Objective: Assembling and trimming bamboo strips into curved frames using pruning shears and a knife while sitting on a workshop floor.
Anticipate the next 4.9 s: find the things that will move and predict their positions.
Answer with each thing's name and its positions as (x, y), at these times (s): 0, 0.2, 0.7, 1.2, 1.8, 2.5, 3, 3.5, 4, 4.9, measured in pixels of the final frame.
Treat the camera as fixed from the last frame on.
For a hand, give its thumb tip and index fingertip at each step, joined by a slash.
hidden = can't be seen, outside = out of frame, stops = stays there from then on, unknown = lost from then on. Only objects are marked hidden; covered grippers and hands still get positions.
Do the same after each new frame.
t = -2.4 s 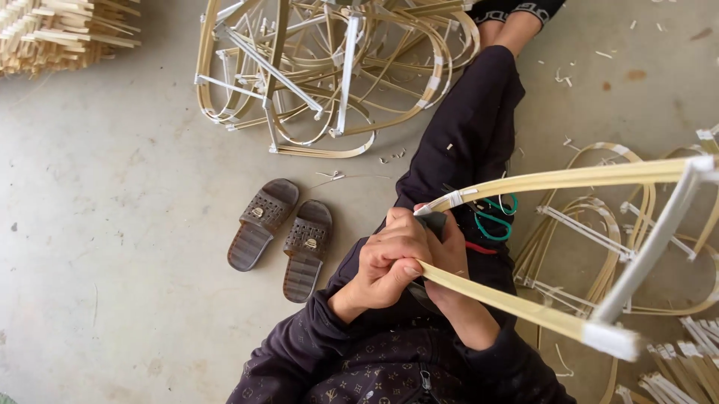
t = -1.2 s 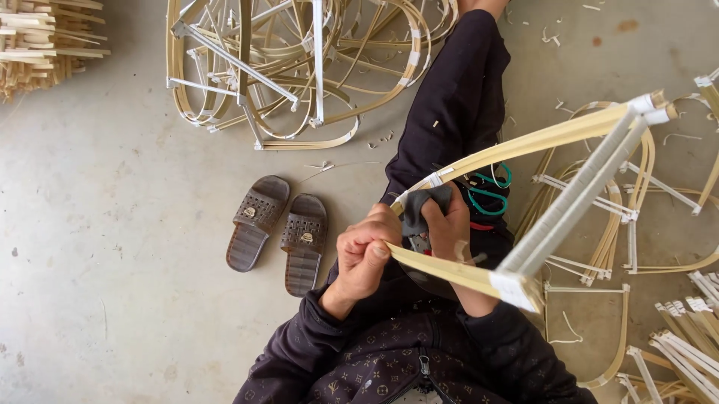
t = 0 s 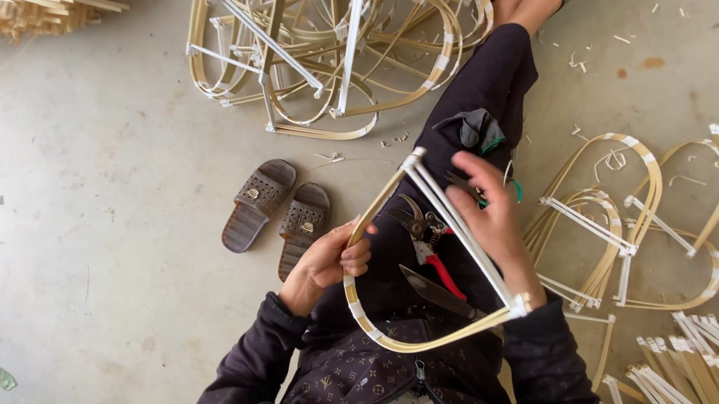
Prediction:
D-shaped bamboo frame with white crossbars: (433, 258) (449, 278) (392, 324) (391, 350) (409, 326) (356, 315) (367, 337) (412, 297) (401, 257) (381, 265)
red-handled pruning shears: (425, 241) (425, 241) (425, 241) (425, 241) (425, 241) (425, 241) (425, 241) (425, 241) (432, 217) (467, 192)
left hand: (357, 221)/(370, 231) (382, 220)/(403, 231) (428, 236)/(444, 220) (420, 298)/(428, 297) (418, 311)/(419, 310) (394, 240)/(412, 232) (405, 251)/(422, 242) (419, 274)/(429, 279) (406, 225)/(417, 226) (388, 206)/(404, 195)
right hand: (450, 187)/(462, 153) (438, 199)/(432, 186) (446, 244)/(442, 230) (436, 297)/(441, 300) (425, 309)/(429, 321) (436, 271)/(448, 217) (439, 260)/(441, 217) (432, 274)/(441, 279) (440, 232)/(446, 209) (457, 229)/(462, 189)

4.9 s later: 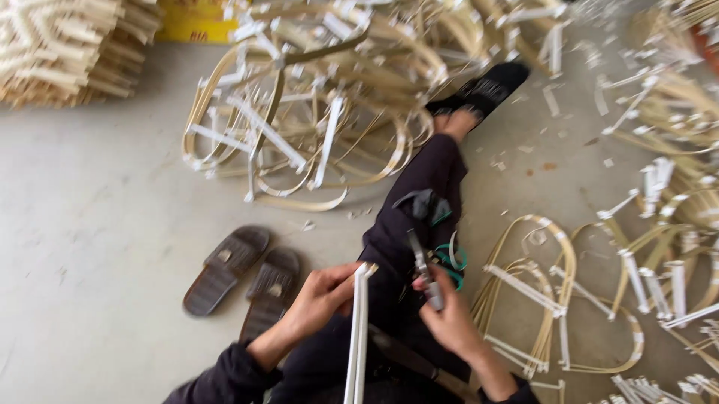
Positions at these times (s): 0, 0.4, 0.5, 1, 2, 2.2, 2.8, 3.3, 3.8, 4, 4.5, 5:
D-shaped bamboo frame with white crossbars: (355, 337) (341, 387) (340, 389) (333, 398) (366, 252) (388, 311) (360, 399) outside outside outside (354, 386) hidden
red-handled pruning shears: (426, 273) (413, 302) (409, 305) (404, 311) (445, 268) (438, 269) (451, 303) (450, 312) (423, 325) (423, 324) (422, 321) (390, 340)
left hand: (361, 280)/(374, 271) (371, 295)/(384, 285) (372, 298)/(385, 285) (372, 309)/(387, 297) (345, 313)/(355, 263) (359, 388)/(394, 345) (393, 305)/(408, 292) (384, 310)/(397, 301) (385, 312)/(398, 296) (385, 316)/(400, 298) (375, 301)/(387, 291) (234, 92)/(200, 69)
right hand: (420, 306)/(422, 270) (410, 316)/(415, 281) (406, 320)/(410, 280) (400, 320)/(405, 281) (421, 286)/(419, 264) (405, 284)/(407, 268) (433, 316)/(445, 290) (438, 317)/(445, 296) (421, 339)/(426, 296) (423, 342)/(424, 295) (418, 333)/(428, 312) (394, 262)/(409, 232)

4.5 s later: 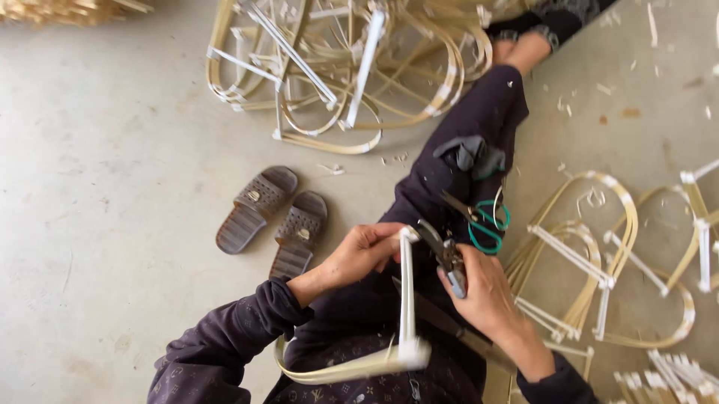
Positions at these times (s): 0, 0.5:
red-handled pruning shears: (447, 260) (410, 278)
left hand: (397, 238)/(411, 228) outside
right hand: (440, 271)/(454, 251) (422, 197)/(443, 163)

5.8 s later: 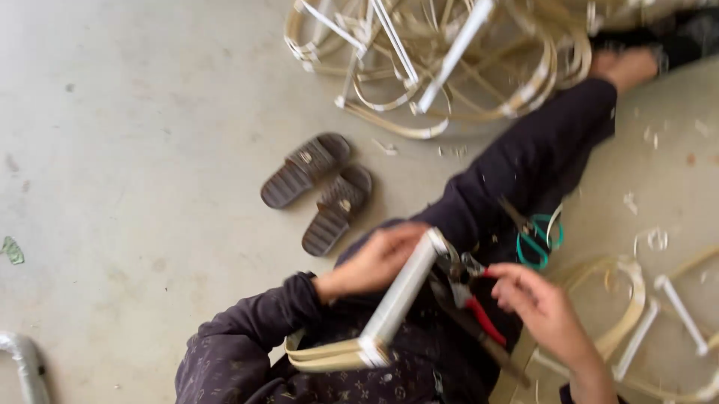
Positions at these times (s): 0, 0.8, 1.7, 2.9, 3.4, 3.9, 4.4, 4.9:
D-shaped bamboo frame with white crossbars: (371, 314) hidden (424, 222) (418, 237) (428, 232) (459, 258) (445, 331) (437, 338)
red-handled pruning shears: (466, 286) hidden (466, 243) (460, 269) (504, 282) (580, 304) outside (531, 294)
left hand: (422, 255)/(433, 247) (718, 24)/outside (432, 209)/(442, 204) (440, 203)/(452, 195) (442, 206)/(454, 199) (477, 233)/(491, 234) (504, 265)/(520, 266) (497, 266)/(510, 267)

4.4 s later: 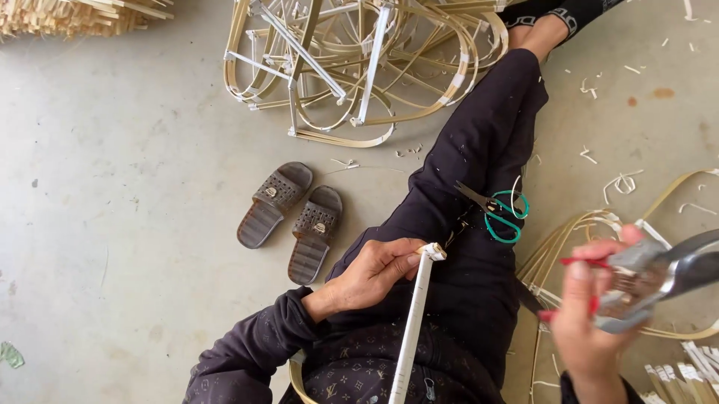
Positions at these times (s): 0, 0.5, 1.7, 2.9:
red-handled pruning shears: (629, 281) (465, 278) (458, 288) (457, 259)
left hand: (420, 259)/(439, 255) (422, 261)/(438, 258) (429, 280)/(448, 275) (431, 262)/(444, 254)
right hand: (517, 264)/(537, 242) (477, 290)/(479, 244) (454, 286)/(462, 273) (434, 284)/(459, 245)

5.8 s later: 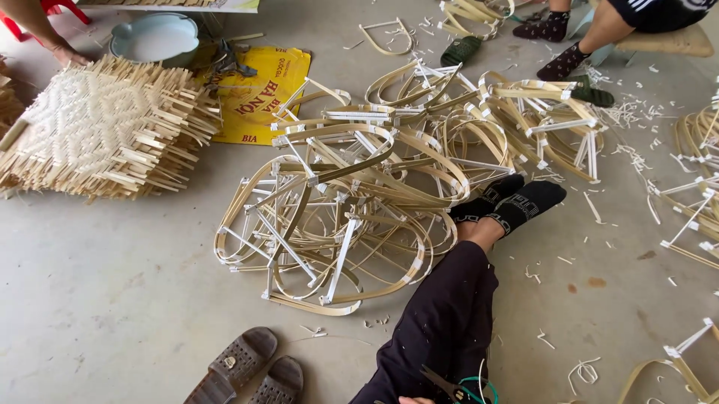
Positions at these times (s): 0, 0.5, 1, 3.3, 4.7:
left hand: (406, 230)/(422, 219) (394, 225)/(412, 211) (375, 206)/(394, 190) outside outside

